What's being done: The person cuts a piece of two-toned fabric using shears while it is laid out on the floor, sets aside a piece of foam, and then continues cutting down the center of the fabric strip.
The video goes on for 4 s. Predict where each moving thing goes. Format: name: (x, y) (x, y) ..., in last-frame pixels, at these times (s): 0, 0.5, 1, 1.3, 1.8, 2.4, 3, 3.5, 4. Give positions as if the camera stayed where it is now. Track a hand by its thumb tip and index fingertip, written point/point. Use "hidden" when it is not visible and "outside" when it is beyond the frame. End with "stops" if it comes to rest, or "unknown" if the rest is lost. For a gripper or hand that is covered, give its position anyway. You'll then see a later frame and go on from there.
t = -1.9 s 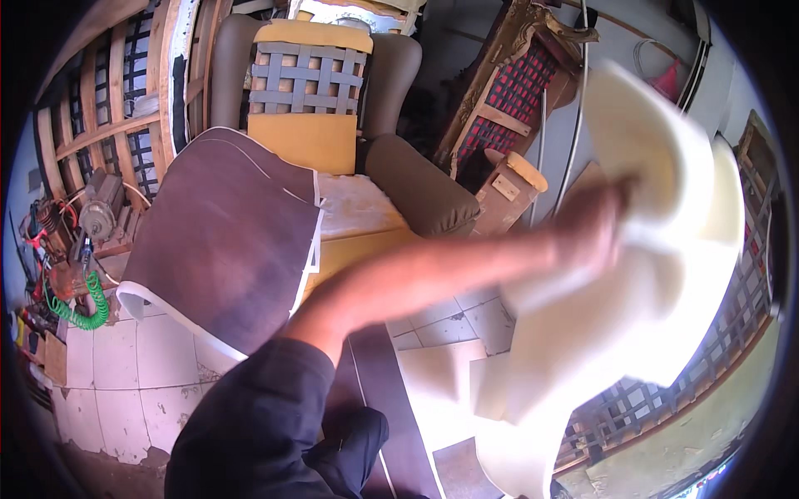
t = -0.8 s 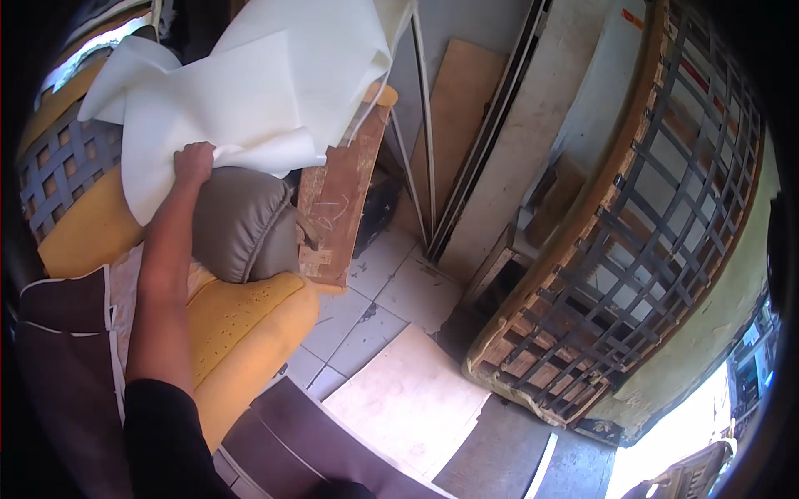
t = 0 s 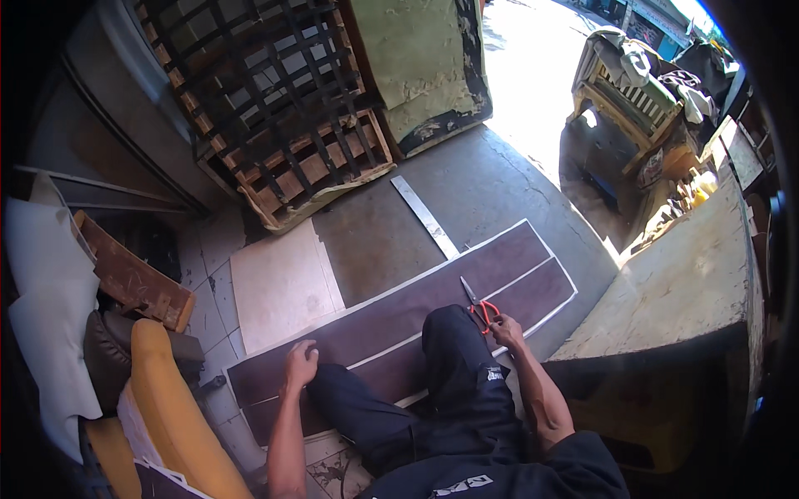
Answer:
orange-handled shears: (479, 308) (484, 326) (511, 365) (515, 380) (515, 380) (512, 374) (510, 381) (526, 369) (534, 442)
long metal ruler: (426, 218) (426, 218) (506, 345) (500, 303) (589, 253) (604, 240) stops
foam-backed maroon fabric strip: (393, 318) (421, 312) (429, 279) (390, 234) (396, 260) (440, 233) (416, 259) (463, 276) (461, 308)
foam-backed maroon fabric strip: (406, 368) (442, 352) (463, 319) (437, 274) (438, 284) (482, 260) (459, 288) (505, 292) (508, 319)
left hand: (315, 352)/(313, 342) (440, 280)/(434, 267) (431, 253)/(424, 250) (378, 217)/(372, 214) (406, 327)/(404, 306) (492, 235)/(485, 231) (405, 339)/(395, 318) (453, 373)/(457, 352) (467, 396)/(471, 377)
right hand: (488, 322)/(493, 317) (493, 349)/(506, 335) (512, 363)/(524, 352) (509, 353)/(512, 356) (527, 347)/(529, 342) (511, 375)/(514, 367) (510, 401)/(518, 380) (520, 381)/(533, 364) (536, 457)/(547, 437)

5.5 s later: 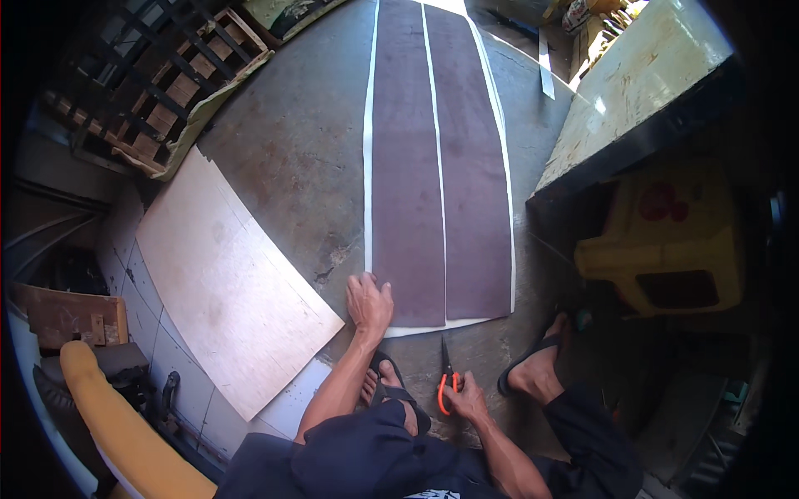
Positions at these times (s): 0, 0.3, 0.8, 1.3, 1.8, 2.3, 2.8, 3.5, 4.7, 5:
foam-backed maroon fabric strip: (406, 162) (405, 187) stops
foam-backed maroon fabric strip: (474, 162) (474, 182) (474, 182) (474, 182) (474, 182) (474, 183) (473, 178) (473, 177) (470, 190) (470, 190)
left hand: (390, 289)/(374, 277) (433, 334)/(437, 301) (415, 327)/(436, 305) (408, 340)/(429, 318) unknown
right hand: (441, 386)/(456, 383) (441, 376)/(443, 380) (440, 386)/(448, 389) (463, 362)/(477, 355) (486, 314)/(506, 311) (488, 314)/(502, 313) (496, 312)/(504, 315) (496, 314)/(498, 319) (448, 409)/(458, 388) (439, 410)/(450, 396)

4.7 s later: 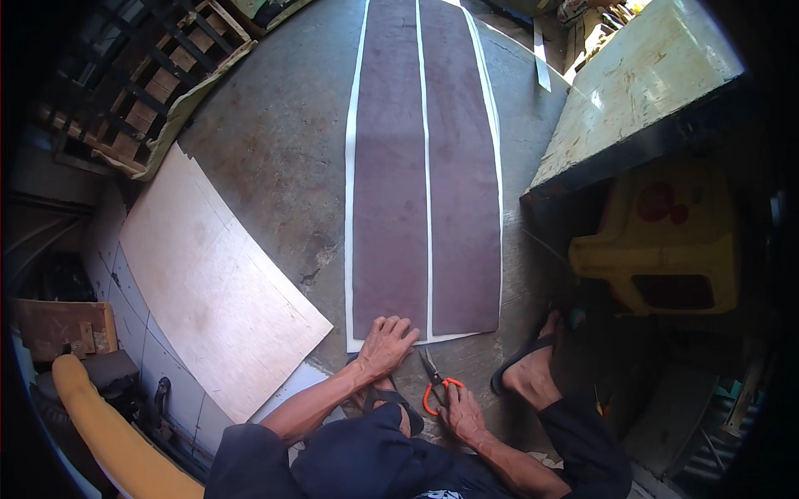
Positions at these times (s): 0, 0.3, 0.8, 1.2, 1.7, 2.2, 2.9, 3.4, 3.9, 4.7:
orange-handled shears: (438, 383) (430, 387) (434, 372) (434, 368) (433, 357) (430, 339) (429, 308) (422, 307) (422, 313) (420, 296)
foam-backed maroon fabric strip: (391, 175) (391, 175) (391, 175) (391, 175) (391, 175) (391, 175) (378, 207) (371, 204) (364, 219) (370, 220)
foam-backed maroon fabric strip: (463, 175) (463, 175) (463, 175) (463, 175) (463, 175) (463, 175) (463, 175) (454, 193) (451, 206) (449, 212)
left hand: (411, 350)/(417, 332) (414, 344)/(414, 338) (414, 344)/(414, 338) (415, 344)/(415, 337) (413, 344)/(414, 337) (407, 345)/(411, 337) (394, 344)/(396, 338) (371, 347)/(371, 346) (361, 367)/(360, 366) (352, 389)/(356, 385)
right hand: (441, 408)/(451, 387) (432, 409)/(443, 395) (426, 373)/(427, 378) (427, 367)/(429, 374) (424, 360)/(427, 367) (419, 335)/(422, 349) (418, 307)/(420, 326) (412, 303)/(415, 321) (413, 305)/(415, 325) (409, 295)/(414, 315)

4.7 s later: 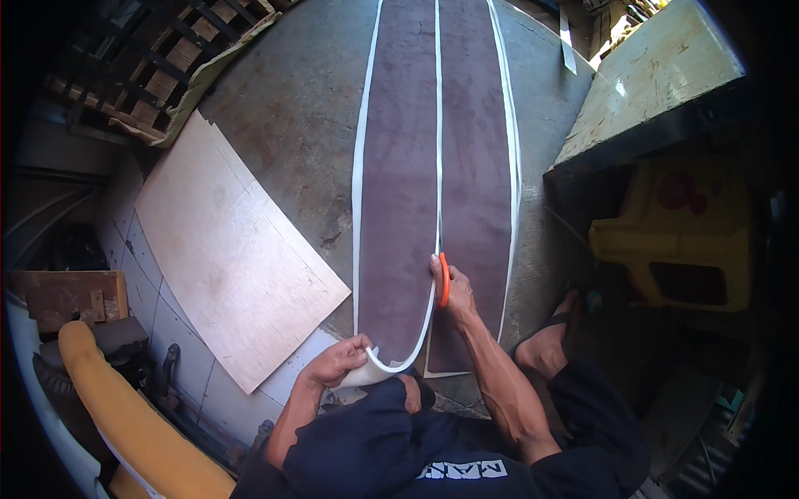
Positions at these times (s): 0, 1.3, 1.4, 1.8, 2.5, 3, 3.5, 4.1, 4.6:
orange-handled shears: (442, 264) (439, 211) (442, 198) (441, 183) (461, 300) (489, 382) (444, 301) (434, 265) (436, 244)
foam-backed maroon fabric strip: (401, 175) (397, 175) (397, 180) (394, 179) (398, 169) (392, 199) (393, 203) (397, 196) (397, 196)
foam-backed maroon fabric strip: (476, 181) (476, 181) (476, 181) (476, 181) (472, 185) (472, 212) (479, 184) stops
left hand: (366, 357)/(371, 354) (357, 378)/(362, 374) (357, 381)/(362, 377) (347, 375)/(351, 372) (405, 319)/(396, 274) (353, 413)/(363, 409) (411, 224)/(407, 195) stops
right hand: (431, 262)/(433, 284) (430, 195)/(434, 226) (430, 187)/(434, 220) (430, 176)/(439, 202) (451, 314)/(476, 288) (483, 388)/(498, 358) (432, 306)/(438, 318) (423, 262)/(428, 278) (427, 237)/(430, 256)

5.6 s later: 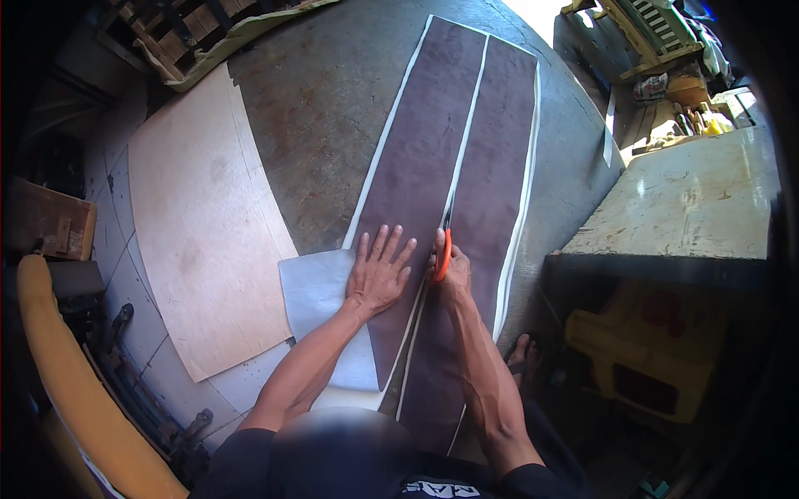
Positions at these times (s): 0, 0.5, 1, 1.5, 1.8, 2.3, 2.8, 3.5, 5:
orange-handled shears: (446, 240) (454, 215) (458, 195) (465, 165) (468, 149) (473, 125) (474, 109) (476, 81) (482, 42)
foam-backed maroon fabric strip: (397, 231) (397, 231) (397, 231) (397, 231) (404, 217) (405, 192) stops
left hand: (406, 269)/(413, 240) (408, 271)/(414, 240) (437, 288)/(443, 258) (438, 298)/(446, 268) (445, 284)/(452, 256) (451, 233)/(459, 206) (448, 235)/(458, 208) (448, 236)/(455, 209) (445, 242)/(454, 214)
right hand: (440, 234)/(434, 254) (450, 204)/(443, 226) (456, 180)/(449, 203) (462, 153)/(456, 177) (466, 136)/(460, 159) (469, 114)/(462, 138) (469, 99)/(464, 122) (473, 72)/(468, 93) (475, 33)/(476, 52)

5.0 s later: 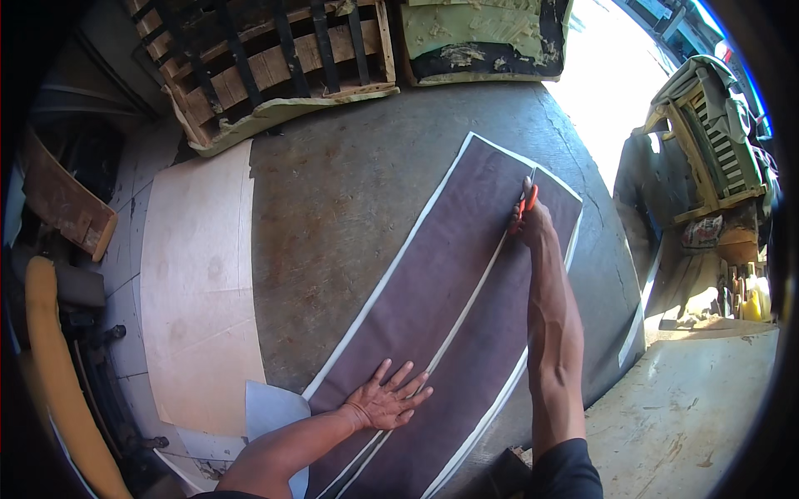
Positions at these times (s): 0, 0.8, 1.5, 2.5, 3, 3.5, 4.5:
orange-handled shears: (531, 193) (563, 325) (567, 361) (567, 361) (567, 361) (565, 335) outside
foam-backed maroon fabric strip: (402, 324) (402, 324) (402, 324) (362, 336) (353, 425) stops
foam-backed maroon fabric strip: (481, 349) (481, 349) (457, 411) (447, 461) (446, 489) stops
left hand: (410, 412)/(429, 389) (414, 406)/(431, 383) (416, 417)/(411, 390) (322, 424)/(322, 401) outside outside outside
right hand: (527, 176)/(522, 201) (550, 332)/(567, 335) (472, 398)/(501, 388) (444, 390)/(466, 358) (503, 351)/(522, 333) (557, 343)/(568, 346) outside

